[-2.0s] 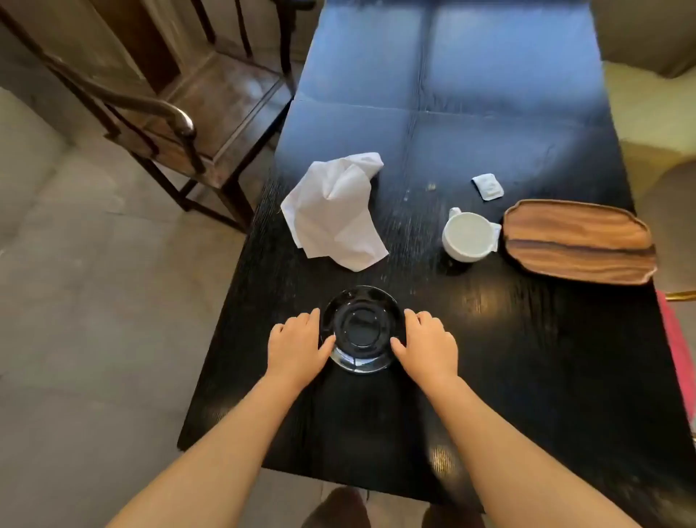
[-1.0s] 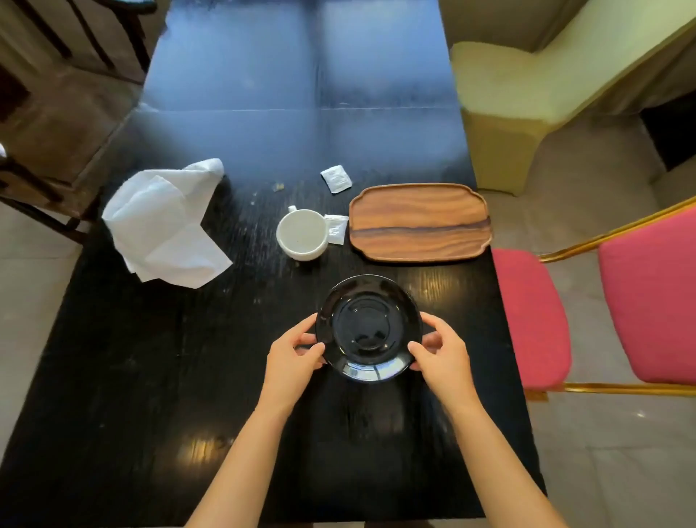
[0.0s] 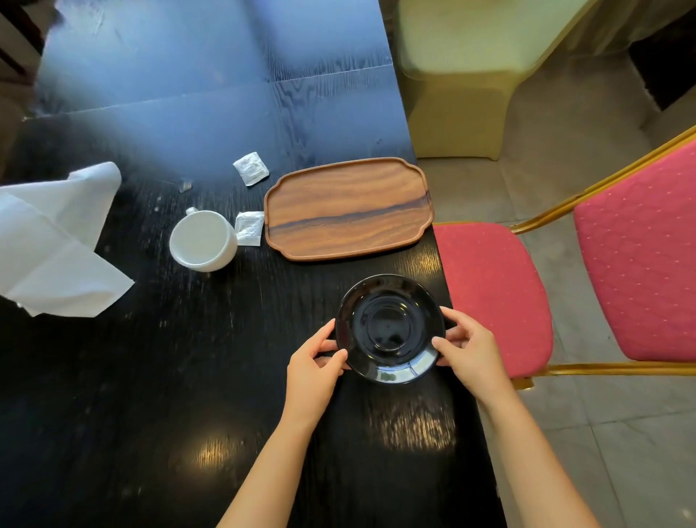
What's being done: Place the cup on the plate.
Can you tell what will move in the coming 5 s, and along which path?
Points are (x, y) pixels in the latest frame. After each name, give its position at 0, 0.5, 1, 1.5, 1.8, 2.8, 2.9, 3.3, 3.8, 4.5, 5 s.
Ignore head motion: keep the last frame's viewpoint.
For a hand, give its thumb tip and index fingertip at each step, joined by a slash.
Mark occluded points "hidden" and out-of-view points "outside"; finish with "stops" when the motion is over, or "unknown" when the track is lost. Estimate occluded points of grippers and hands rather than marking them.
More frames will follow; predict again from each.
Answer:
white cup: (203, 241) (203, 241) (203, 241) (208, 265) (224, 298) (378, 292) (386, 300) (391, 318) (389, 323) (395, 314) (395, 314)
left hand: (342, 354)/(333, 317) (324, 346)/(318, 316) (203, 308)/(189, 256) (203, 317)/(204, 292) (192, 316)/(190, 304) (349, 301)/(351, 273) (357, 309)/(359, 278) (367, 324)/(361, 292) (370, 336)/(357, 301) (355, 336)/(341, 305) (118, 335)/(115, 310)
right hand: (435, 341)/(435, 307) (434, 322)/(442, 304) (240, 292)/(222, 246) (245, 289)/(237, 287) (253, 308)/(249, 308) (407, 293)/(401, 270) (415, 303)/(410, 280) (419, 324)/(415, 302) (423, 322)/(415, 301) (431, 314)/(427, 295) (202, 307)/(215, 273)

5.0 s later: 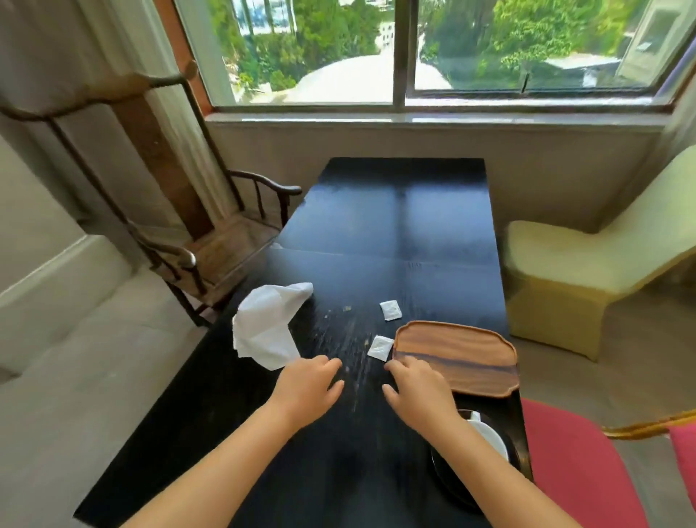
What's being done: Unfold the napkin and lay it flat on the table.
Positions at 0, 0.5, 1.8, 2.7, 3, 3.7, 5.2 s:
white cloth napkin: (268, 323) (268, 323) (256, 318) (212, 290) (203, 314) (245, 248) (246, 429)
left hand: (347, 375)/(339, 364) (211, 357)/(220, 338) (230, 300)/(233, 299) (162, 233)/(156, 233) (140, 244)/(135, 248) (131, 154)/(142, 160) (114, 520)/(124, 518)
right hand: (384, 377)/(389, 363) (263, 353)/(269, 323) (262, 279)/(258, 262) (196, 220)/(185, 206) (192, 240)/(192, 242) (300, 181)/(299, 189) outside

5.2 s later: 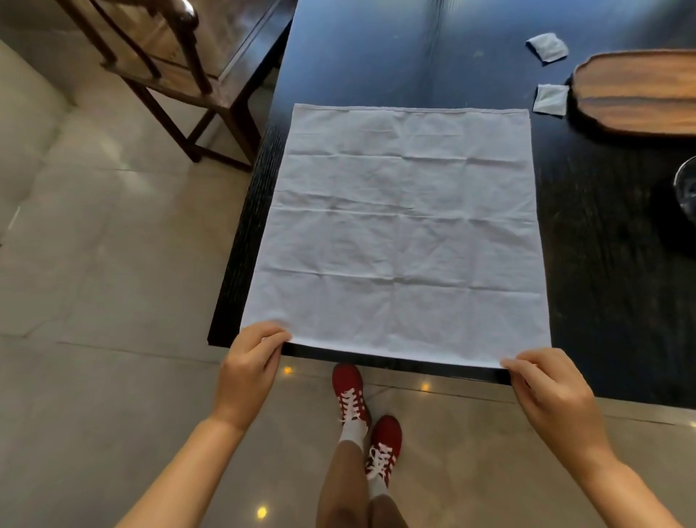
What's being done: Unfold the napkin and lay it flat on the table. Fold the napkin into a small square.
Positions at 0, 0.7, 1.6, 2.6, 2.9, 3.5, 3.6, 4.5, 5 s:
white cloth napkin: (400, 223) (402, 219) (402, 219) (402, 219) (402, 219) (402, 219) (402, 219) (399, 250) (402, 216)
left hand: (276, 339)/(283, 336) (381, 309)/(375, 268) (367, 251)/(367, 211) (342, 144)/(342, 111) (346, 142)/(343, 108) (310, 357)/(312, 313) (299, 359)/(306, 321) (284, 294)/(301, 292) (302, 154)/(303, 156)
right hand: (517, 368)/(514, 365) (412, 317)/(425, 276) (458, 249)/(466, 218) (466, 146)/(473, 115) (466, 145)/(474, 115) (476, 371)/(467, 329) (482, 381)/(471, 339) (514, 330)/(496, 320) (499, 163)/(502, 160)

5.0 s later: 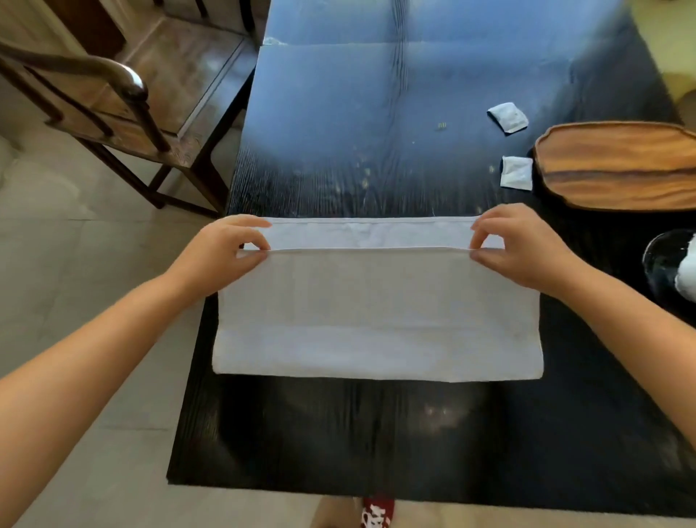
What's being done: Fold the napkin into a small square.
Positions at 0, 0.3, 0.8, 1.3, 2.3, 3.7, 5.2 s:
white cloth napkin: (376, 305) (374, 296) (374, 287) (394, 368) (396, 366) (396, 366) (340, 341)
left hand: (263, 256)/(265, 257) (279, 232)/(280, 234) (280, 219)/(284, 216) (292, 288)/(291, 274) (422, 367)/(393, 316) (334, 415)/(305, 350) (324, 292)/(332, 284)
right hand: (472, 259)/(475, 256) (454, 236)/(456, 238) (454, 217)/(451, 219) (486, 288)/(483, 280) (476, 325)/(485, 283) (500, 426)/(522, 373) (311, 391)/(312, 391)

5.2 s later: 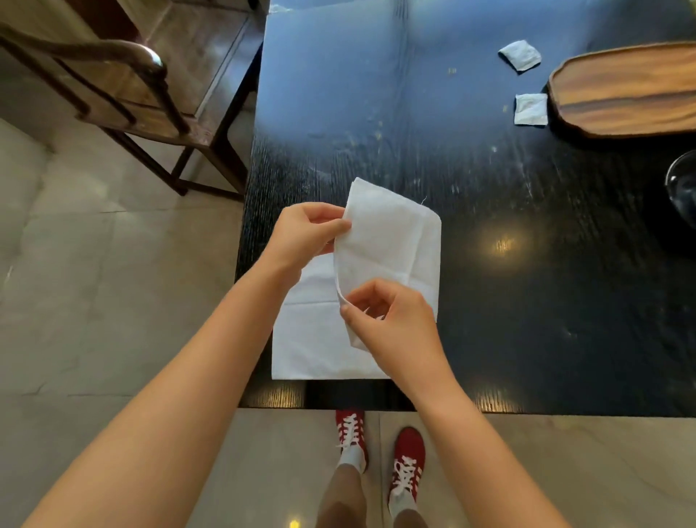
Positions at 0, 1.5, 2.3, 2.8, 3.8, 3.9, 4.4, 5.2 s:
white cloth napkin: (364, 278) (354, 304) (354, 304) (354, 304) (354, 304) (354, 304) (365, 341) (362, 312)
left hand: (347, 225)/(353, 217) (294, 290)/(287, 252) (293, 290)/(286, 251) (351, 352)/(347, 297) (309, 414)/(304, 354) (304, 412)/(306, 362) (294, 427)/(311, 403) (284, 300)/(285, 291)
right hand: (342, 301)/(342, 302) (311, 282)/(314, 248) (342, 326)/(349, 281) (385, 328)/(394, 282) (401, 408)/(390, 355) (415, 408)/(396, 365) (439, 416)/(425, 397) (415, 271)/(411, 272)

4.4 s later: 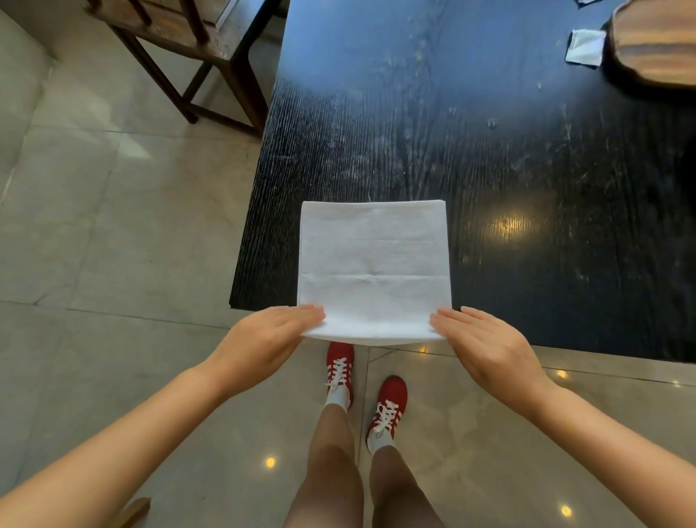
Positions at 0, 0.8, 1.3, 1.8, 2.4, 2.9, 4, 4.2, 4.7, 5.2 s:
white cloth napkin: (374, 273) (375, 245) (375, 244) (376, 243) (372, 241) (391, 267) (397, 264) (396, 246) (393, 227) (398, 228)
left hand: (306, 327)/(322, 311) (305, 208)/(307, 201) (304, 204)/(302, 196) (370, 233)/(352, 193) (360, 231)/(342, 192) (385, 251)/(410, 214) (357, 301)/(379, 264) (368, 279)/(373, 259) (377, 235)/(360, 192) (389, 232)/(381, 195)
right hand: (445, 336)/(434, 319) (443, 194)/(438, 195) (439, 193)/(435, 195) (438, 197)/(438, 201) (377, 236)/(376, 197) (393, 342)/(414, 296) (432, 308)/(428, 303) (433, 274)/(429, 263) (421, 191)/(424, 181) (407, 227)/(414, 189)

